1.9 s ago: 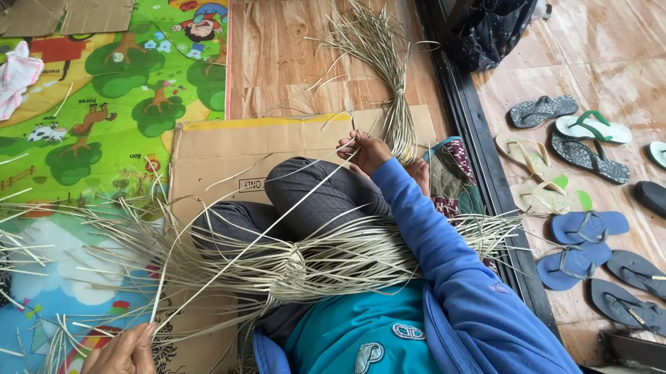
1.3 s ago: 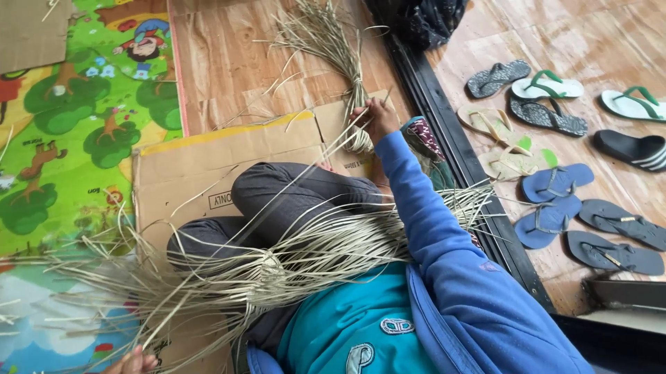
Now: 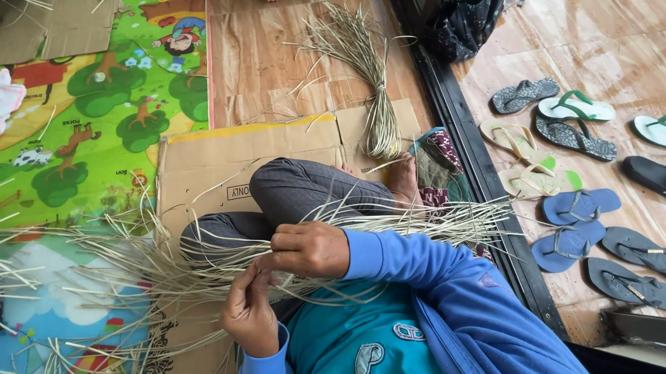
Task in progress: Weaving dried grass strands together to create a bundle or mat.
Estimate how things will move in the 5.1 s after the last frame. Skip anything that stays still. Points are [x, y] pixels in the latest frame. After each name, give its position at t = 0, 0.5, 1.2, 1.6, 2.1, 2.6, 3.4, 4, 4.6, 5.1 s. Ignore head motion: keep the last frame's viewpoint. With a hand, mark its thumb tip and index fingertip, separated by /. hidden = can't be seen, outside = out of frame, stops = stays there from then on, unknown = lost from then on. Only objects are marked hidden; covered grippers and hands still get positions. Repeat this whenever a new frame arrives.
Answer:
single long dried grass strand: [312, 216] [309, 208] [232, 253] [206, 250] [225, 253] [236, 252] [241, 211] [243, 228] [254, 239] [233, 226]
left hand: [266, 275]/[259, 264] [265, 275]/[262, 273] [177, 282]/[183, 284] [87, 354]/[87, 351] [191, 284]/[188, 282] [239, 259]/[236, 259] [135, 335]/[128, 326] [248, 249]/[246, 245] [250, 249]/[244, 243] [187, 261]/[184, 261]
right hand: [276, 264]/[259, 256] [269, 264]/[272, 258] [296, 230]/[274, 235] [310, 167]/[307, 165] [258, 231]/[260, 233] [238, 246]/[242, 249] [321, 126]/[322, 128] [306, 142]/[283, 131] [261, 230]/[258, 233] [271, 193]/[269, 197]

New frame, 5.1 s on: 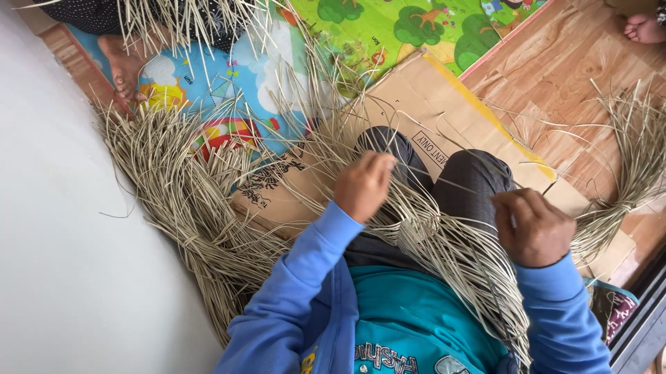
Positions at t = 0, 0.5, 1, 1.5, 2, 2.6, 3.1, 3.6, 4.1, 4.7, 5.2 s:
partly woven bundle of dried grass: [419, 231] [419, 231] [419, 231] [408, 231] [411, 232] [410, 233] [409, 231] [412, 226] [413, 223] [430, 209] [432, 215]
single long dried grass strand: [447, 182] [395, 164] [413, 215] [405, 220] [406, 221] [404, 222] [402, 223] [400, 224] [399, 235] [405, 242] [412, 290]
left hand: [387, 162]/[388, 160] [233, 132]/[239, 133] [296, 175]/[306, 163] [399, 222]/[402, 221] [399, 226]/[400, 224] [398, 227]/[400, 226] [398, 228]/[402, 225] [403, 230]/[403, 228] [402, 229]/[402, 230] [407, 224]/[409, 227] [400, 223]/[399, 226]
right hand: [504, 196]/[501, 197] [567, 198]/[567, 200] [410, 216]/[412, 216] [412, 219]/[416, 218] [414, 218]/[418, 220] [409, 227]/[410, 221] [407, 223]/[406, 225] [396, 203]/[403, 207] [410, 229]/[414, 236] [413, 227]/[408, 226] [447, 263]/[437, 262]

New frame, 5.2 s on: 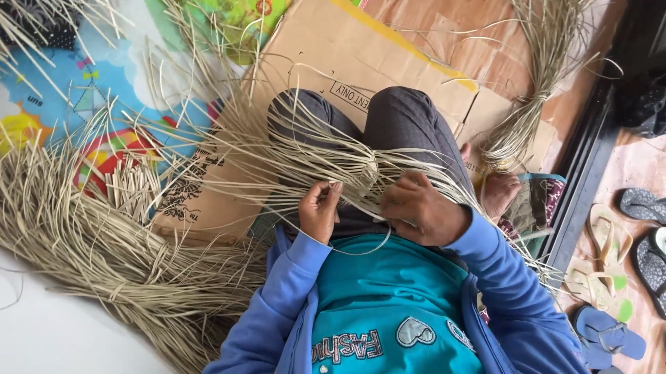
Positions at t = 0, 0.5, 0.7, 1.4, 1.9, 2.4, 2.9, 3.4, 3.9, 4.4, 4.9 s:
partly woven bundle of dried grass: [361, 175] [361, 172] [361, 174] [365, 180] [348, 160] [369, 173] [366, 168] stops
single long dried grass strand: [366, 251] [351, 253] [333, 256] [293, 291] [371, 279] [459, 204] hidden hidden hidden hidden hidden
left hand: [337, 186]/[338, 188] [345, 185]/[343, 188] [309, 168]/[308, 173] [303, 199]/[306, 194] [332, 170]/[336, 174] [367, 190]/[362, 185] [368, 188]/[354, 176] [363, 183]/[353, 172] [364, 184]/[349, 170] [362, 182]/[348, 168] [365, 182]/[342, 166]
right hand: [390, 217]/[380, 220] [352, 215]/[360, 196] [357, 208]/[363, 205] [365, 219]/[368, 205] [432, 193]/[430, 191] [529, 237]/[535, 205] [451, 193]/[450, 181] [363, 170]/[357, 170] [360, 172]/[357, 174] [364, 181]/[374, 177] [388, 176]/[390, 180]

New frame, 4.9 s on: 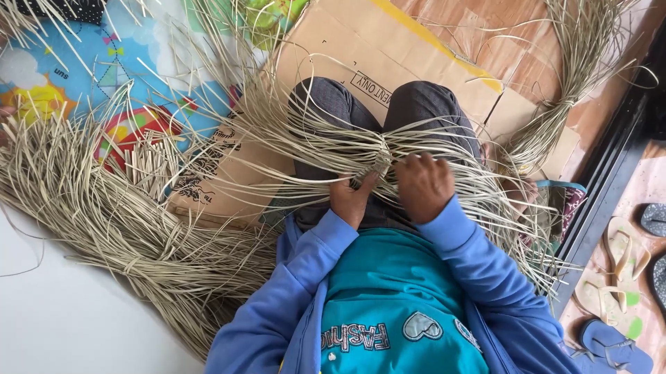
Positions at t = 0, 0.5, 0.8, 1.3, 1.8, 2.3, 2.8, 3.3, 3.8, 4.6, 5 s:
single long dried grass strand: hidden hidden hidden [363, 207] [353, 296] [352, 276] [347, 256] [269, 190] hidden hidden hidden
left hand: [378, 174]/[356, 156] [372, 170]/[361, 153] [375, 173]/[365, 155] [379, 175]/[367, 164] [370, 169]/[366, 164] [365, 163]/[367, 161] [346, 164]/[350, 188] [139, 174]/[146, 177] [352, 177]/[336, 185] [363, 169]/[365, 186] [369, 168]/[358, 201]
right hand: [403, 170]/[405, 174] [390, 165]/[392, 167] [387, 173]/[389, 173] [347, 234]/[347, 236] [379, 181]/[377, 177] [386, 163]/[391, 161] [379, 183]/[382, 180] [381, 176]/[387, 173] [380, 182]/[381, 173] [376, 186]/[370, 180] [382, 169]/[380, 168]

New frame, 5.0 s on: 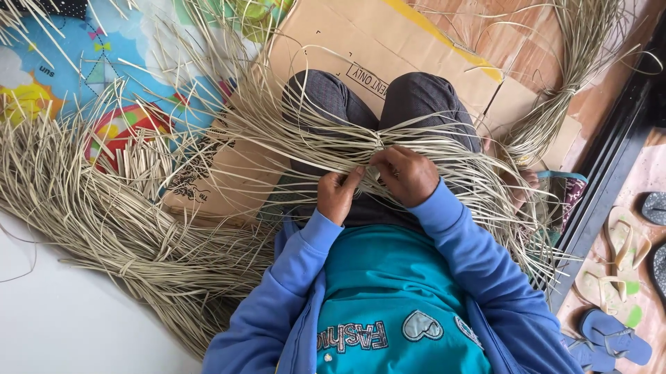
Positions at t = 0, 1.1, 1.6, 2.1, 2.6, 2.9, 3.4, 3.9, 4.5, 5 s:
left hand: [364, 163]/[354, 196] [360, 175]/[355, 182] [367, 186]/[363, 187] [357, 178]/[351, 184] [358, 178]/[351, 183] [356, 180]/[352, 183] [351, 177]/[352, 183] [352, 174]/[354, 180] [351, 177]/[353, 178] [354, 180]/[352, 180]
right hand: [377, 163]/[376, 162] [370, 164]/[372, 163] [375, 163]/[375, 163] [374, 168]/[370, 166] [367, 169]/[369, 166] [366, 170]/[369, 167] [341, 170]/[340, 170] [363, 197]/[363, 189] [360, 196]/[360, 193] [369, 189]/[372, 183]

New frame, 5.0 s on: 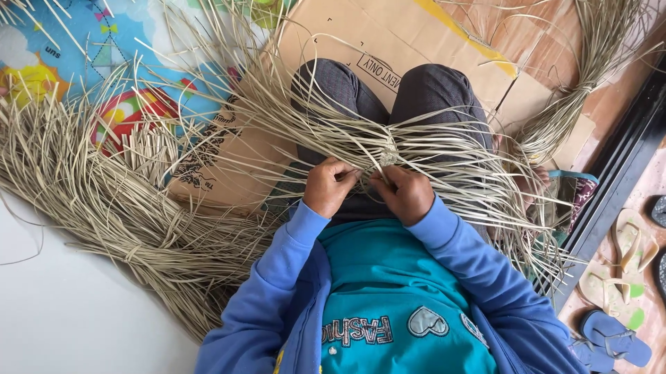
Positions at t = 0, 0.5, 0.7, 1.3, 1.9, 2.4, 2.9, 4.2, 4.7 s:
right hand: [374, 184]/[377, 178] [376, 182]/[381, 178] [371, 184]/[379, 182] [368, 185]/[374, 181] [371, 179]/[372, 179] [366, 180]/[374, 181] [366, 162]/[367, 161] [373, 181]/[377, 172] [380, 172]/[383, 168]

